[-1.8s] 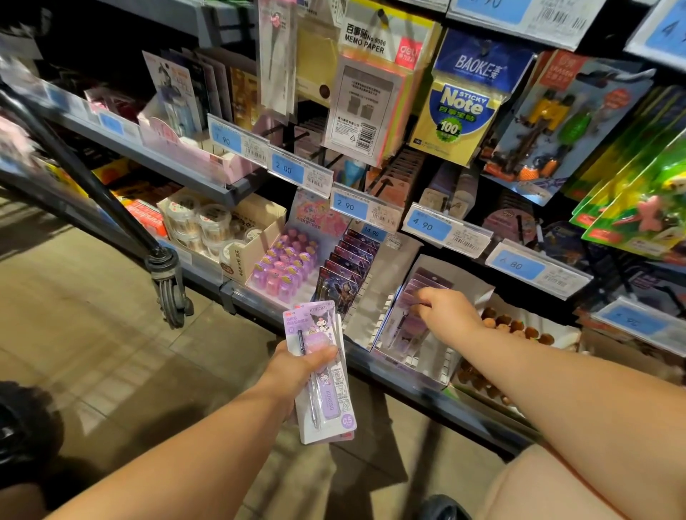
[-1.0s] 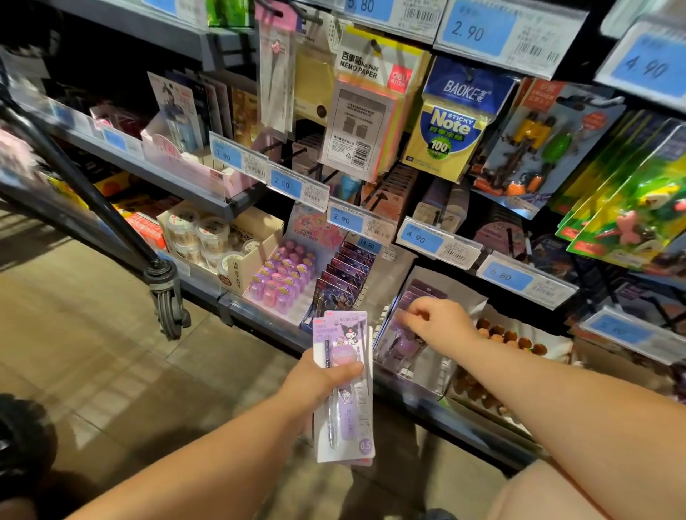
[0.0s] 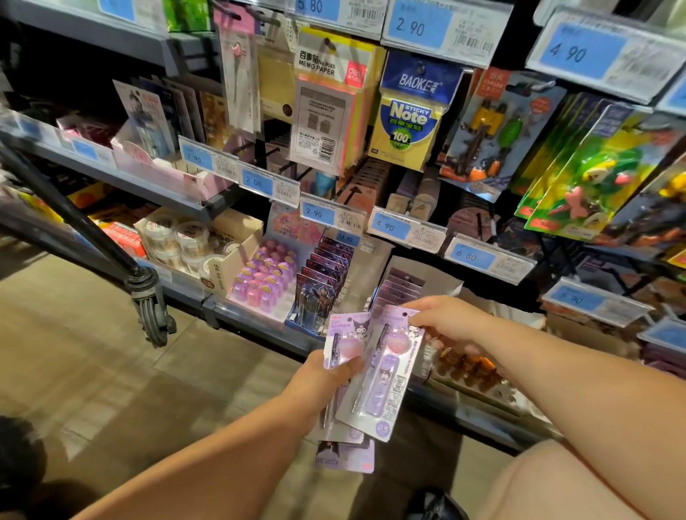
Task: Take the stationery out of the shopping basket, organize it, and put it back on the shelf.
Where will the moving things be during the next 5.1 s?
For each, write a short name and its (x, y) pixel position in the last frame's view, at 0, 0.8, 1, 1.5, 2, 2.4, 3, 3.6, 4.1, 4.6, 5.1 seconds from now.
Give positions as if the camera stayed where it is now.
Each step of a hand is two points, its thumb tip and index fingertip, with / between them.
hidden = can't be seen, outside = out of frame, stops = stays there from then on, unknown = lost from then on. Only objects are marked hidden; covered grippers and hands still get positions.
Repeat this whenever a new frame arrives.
purple Kuromi pen blister pack: (383, 372) (435, 329) (438, 310) (436, 308) (435, 310) (436, 309) (435, 308) (429, 317) (426, 320) (415, 332) hidden
purple Kuromi pen blister pack: (341, 375) (350, 379) (351, 380) (348, 378) (348, 378) (348, 377) (345, 375) (347, 377) (349, 374) (363, 368) (376, 362)
purple Kuromi pen blister pack: (347, 434) (355, 420) (355, 421) (354, 420) (353, 421) (353, 418) (351, 418) (351, 420) (353, 414) (365, 410) (365, 423)
left hand: (369, 355)/(362, 357) (365, 363)/(355, 361) (366, 362)/(356, 363) (362, 364)/(351, 365) (361, 364)/(350, 364) (361, 364)/(351, 363) (358, 363)/(353, 363) (360, 364)/(353, 363) (363, 362)/(353, 360) (380, 359)/(375, 351) (380, 353)/(382, 355)
right hand: (410, 323)/(395, 311) (464, 303)/(457, 297) (463, 291)/(453, 285) (460, 289)/(451, 291) (457, 290)/(446, 291) (460, 291)/(450, 294) (458, 296)/(449, 295) (455, 310)/(450, 303) (453, 311)/(451, 295) (394, 292)/(404, 304) (392, 311)/(399, 309)

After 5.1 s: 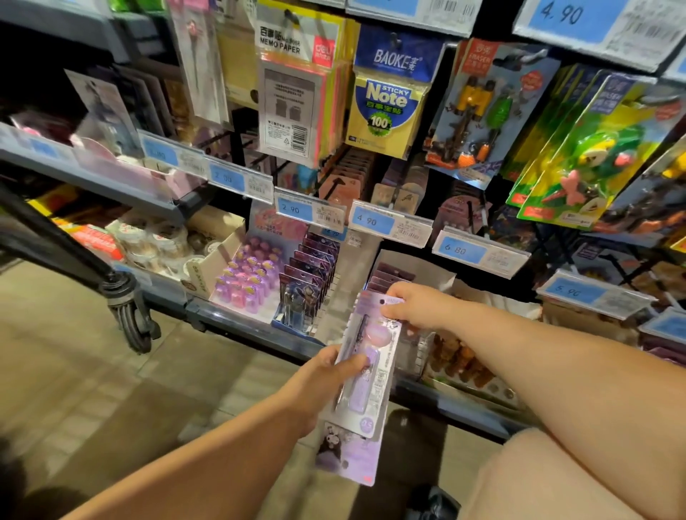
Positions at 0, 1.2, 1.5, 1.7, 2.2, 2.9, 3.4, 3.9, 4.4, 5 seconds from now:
purple Kuromi pen blister pack: (364, 365) (427, 307) (422, 311) (423, 311) (423, 309) (418, 321) (407, 336) hidden hidden hidden
purple Kuromi pen blister pack: (354, 431) (333, 402) (332, 402) (330, 402) (330, 403) (335, 398) (349, 371) (357, 335) (386, 324) (434, 315)
left hand: (367, 356)/(370, 357) (347, 367)/(345, 363) (346, 368)/(343, 364) (345, 369)/(344, 366) (346, 370)/(344, 365) (350, 363)/(348, 358) (351, 337)/(351, 333) (326, 314)/(325, 309) (363, 343)/(346, 336) (380, 306)/(371, 298)
right hand: (380, 310)/(387, 307) (450, 282)/(447, 299) (436, 287)/(432, 294) (438, 289)/(431, 296) (438, 285)/(436, 297) (437, 301)/(446, 309) (381, 318)/(399, 334) (381, 349)/(395, 343) (420, 303)/(424, 295) (452, 285)/(450, 287)

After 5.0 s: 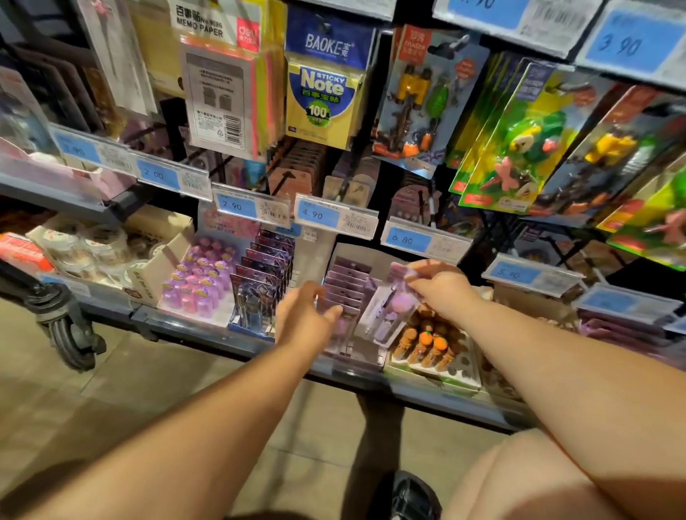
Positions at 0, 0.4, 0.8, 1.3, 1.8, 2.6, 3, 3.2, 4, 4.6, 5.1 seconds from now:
purple Kuromi pen blister pack: (390, 306) (381, 305) (377, 308) (379, 309) (379, 311) (377, 318) (377, 334) (377, 334) hidden hidden hidden
left hand: (335, 300)/(327, 294) (343, 295)/(338, 275) (344, 294)/(339, 272) (344, 295)/(339, 271) (344, 293)/(339, 270) (342, 295)/(338, 270) (326, 286)/(323, 271) (292, 273)/(289, 263) outside outside outside
right hand: (405, 275)/(404, 277) (391, 280)/(389, 280) (384, 282)/(380, 280) (388, 283)/(383, 279) (389, 286)/(387, 283) (382, 297)/(404, 310) (352, 279)/(373, 295) (320, 270)/(337, 298) outside outside outside

